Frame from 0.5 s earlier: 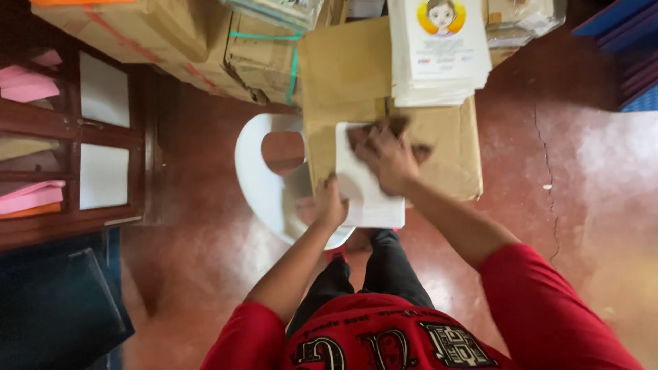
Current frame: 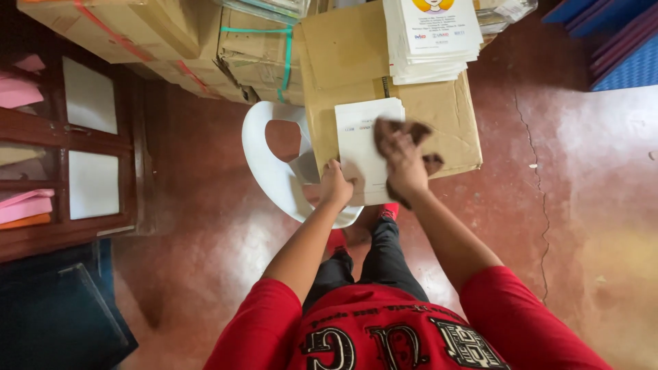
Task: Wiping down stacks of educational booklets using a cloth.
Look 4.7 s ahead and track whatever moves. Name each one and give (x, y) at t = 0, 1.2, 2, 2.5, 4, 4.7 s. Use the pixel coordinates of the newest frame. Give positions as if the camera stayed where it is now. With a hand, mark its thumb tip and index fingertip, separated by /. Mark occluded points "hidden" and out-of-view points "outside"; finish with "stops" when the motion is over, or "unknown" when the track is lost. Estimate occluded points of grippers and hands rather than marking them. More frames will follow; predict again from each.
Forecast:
brown cloth: (405, 150) (425, 123) (361, 164) (435, 129) (445, 143) (431, 137)
white booklet with cartoon face: (368, 151) (367, 147) (371, 137) (354, 147) outside outside
left hand: (356, 181)/(340, 168) (337, 180)/(330, 160) (330, 186)/(328, 176) (311, 162)/(312, 147) (416, 47)/(405, 22) (359, 179)/(325, 152)
right hand: (389, 162)/(383, 143) (408, 127)/(428, 101) (351, 194)/(339, 174) (402, 139)/(405, 103) (449, 42)/(463, 13) (408, 166)/(412, 129)

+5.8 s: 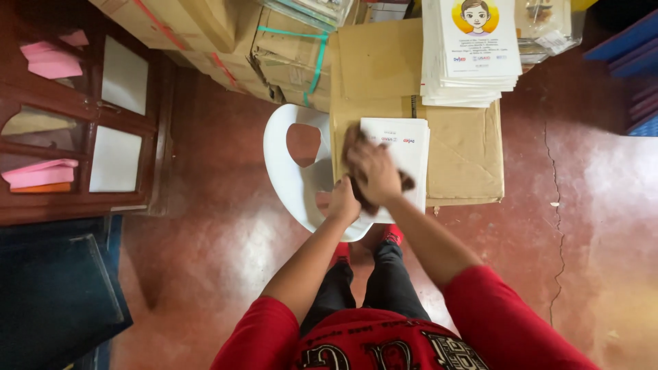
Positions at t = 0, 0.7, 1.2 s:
brown cloth: (368, 169) (372, 168) (450, 118)
white booklet with cartoon face: (399, 164) (394, 156) (412, 167)
left hand: (354, 197)/(349, 183) (364, 180)/(354, 162) (355, 177)/(357, 166)
right hand: (358, 176)/(348, 149) (367, 209)/(377, 154) (440, 137)/(456, 92)

